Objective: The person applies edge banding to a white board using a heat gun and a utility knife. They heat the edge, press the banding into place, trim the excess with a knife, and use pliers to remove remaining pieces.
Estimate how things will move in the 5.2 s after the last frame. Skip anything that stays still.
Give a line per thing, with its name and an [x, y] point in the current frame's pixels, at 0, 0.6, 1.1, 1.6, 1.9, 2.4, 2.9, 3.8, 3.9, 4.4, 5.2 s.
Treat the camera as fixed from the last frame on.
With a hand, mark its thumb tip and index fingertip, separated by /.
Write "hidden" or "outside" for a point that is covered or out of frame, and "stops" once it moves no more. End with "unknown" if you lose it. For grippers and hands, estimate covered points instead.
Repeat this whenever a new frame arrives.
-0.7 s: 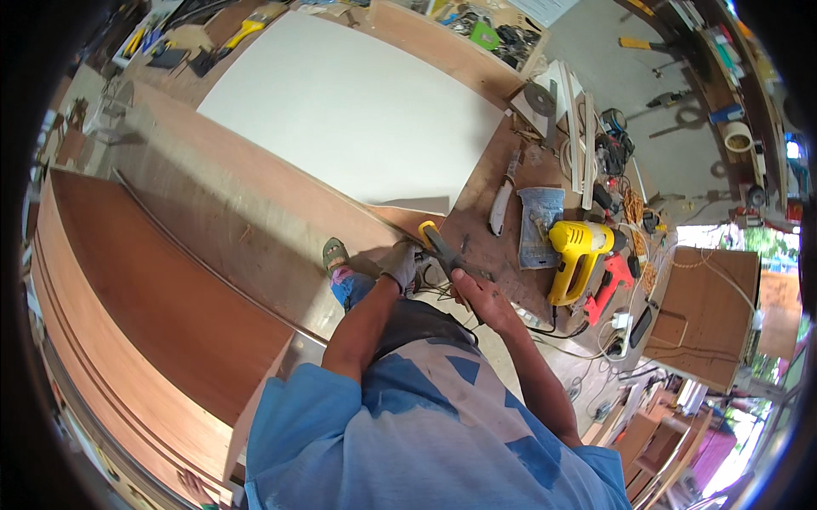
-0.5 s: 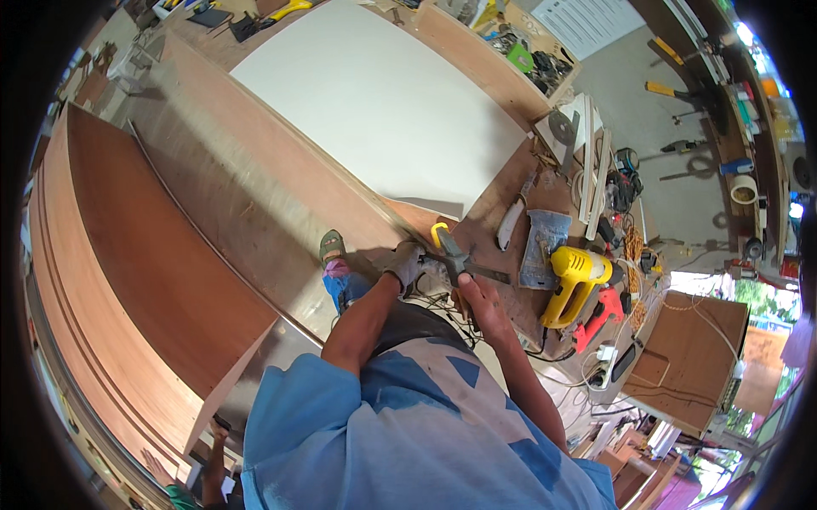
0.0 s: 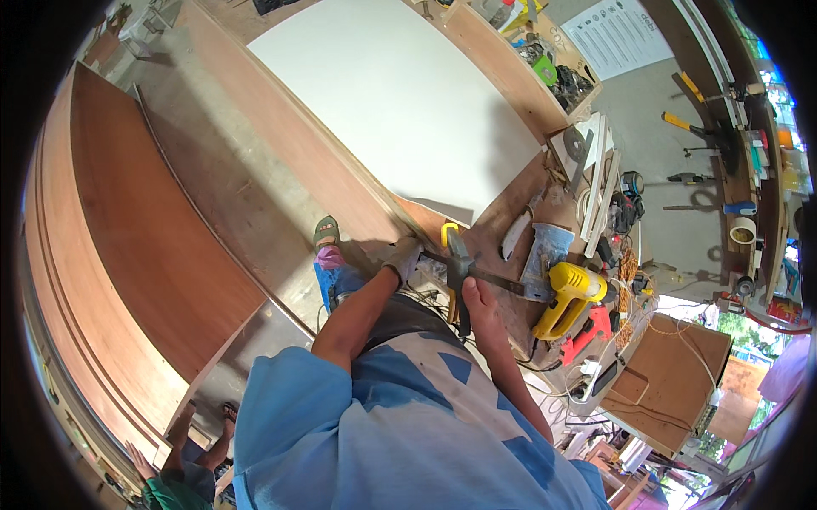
black and yellow bar clamp: [458, 261] [455, 262] [456, 265] [452, 266] [451, 264] [453, 264] [450, 263] [451, 263] [450, 265] [438, 258] [432, 256]
left hand: [422, 243]/[429, 240] [420, 243]/[427, 246] [424, 243]/[431, 242] [426, 242]/[431, 244] [419, 243]/[425, 246] [419, 237]/[426, 237] [418, 239]/[423, 238] [420, 239]/[424, 238] [419, 239]/[424, 241] [392, 223]/[401, 207] [422, 207]/[438, 187]
right hand: [465, 279]/[462, 284] [458, 291]/[461, 291] [465, 285]/[457, 282] [462, 281]/[455, 278] [463, 276]/[445, 282] [466, 278]/[440, 286] [459, 280]/[441, 281] [432, 291]/[439, 305] [432, 293]/[440, 307] [502, 269]/[504, 264] [418, 300]/[422, 277]

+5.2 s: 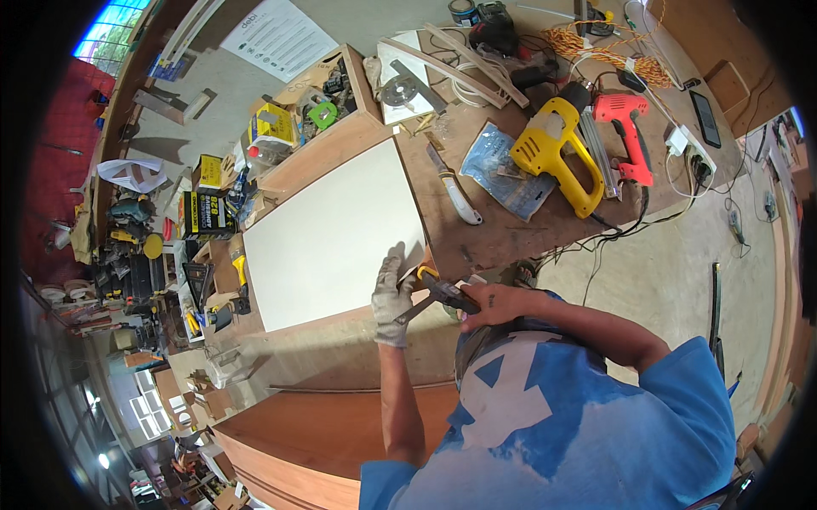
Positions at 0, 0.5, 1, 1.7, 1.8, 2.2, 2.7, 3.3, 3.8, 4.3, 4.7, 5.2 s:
yellow heat gun: [554, 145] [554, 145] [554, 145] [566, 131] [587, 123] [467, 168] [416, 191] [415, 198] [358, 271] [362, 291] [348, 314] [353, 244]
left hand: [408, 275]/[396, 257] [440, 315]/[421, 286] [429, 286]/[400, 266] [376, 293]/[371, 284] [369, 312]/[364, 306] [492, 376]/[495, 380] [478, 373]/[486, 371] [476, 381]/[477, 379] [403, 379]/[399, 376] [297, 296]/[285, 284] [310, 282]/[302, 273] [303, 258]/[288, 251]
right hand: [463, 327]/[466, 301] [464, 315]/[481, 306] [500, 255]/[500, 212] [574, 167]/[586, 141] [592, 157]/[597, 138] [512, 158]/[503, 171] [446, 169]/[458, 194] [454, 177]/[463, 206] [397, 286]/[405, 290] [390, 298]/[395, 303] [372, 332]/[387, 330] [379, 269]/[390, 266]

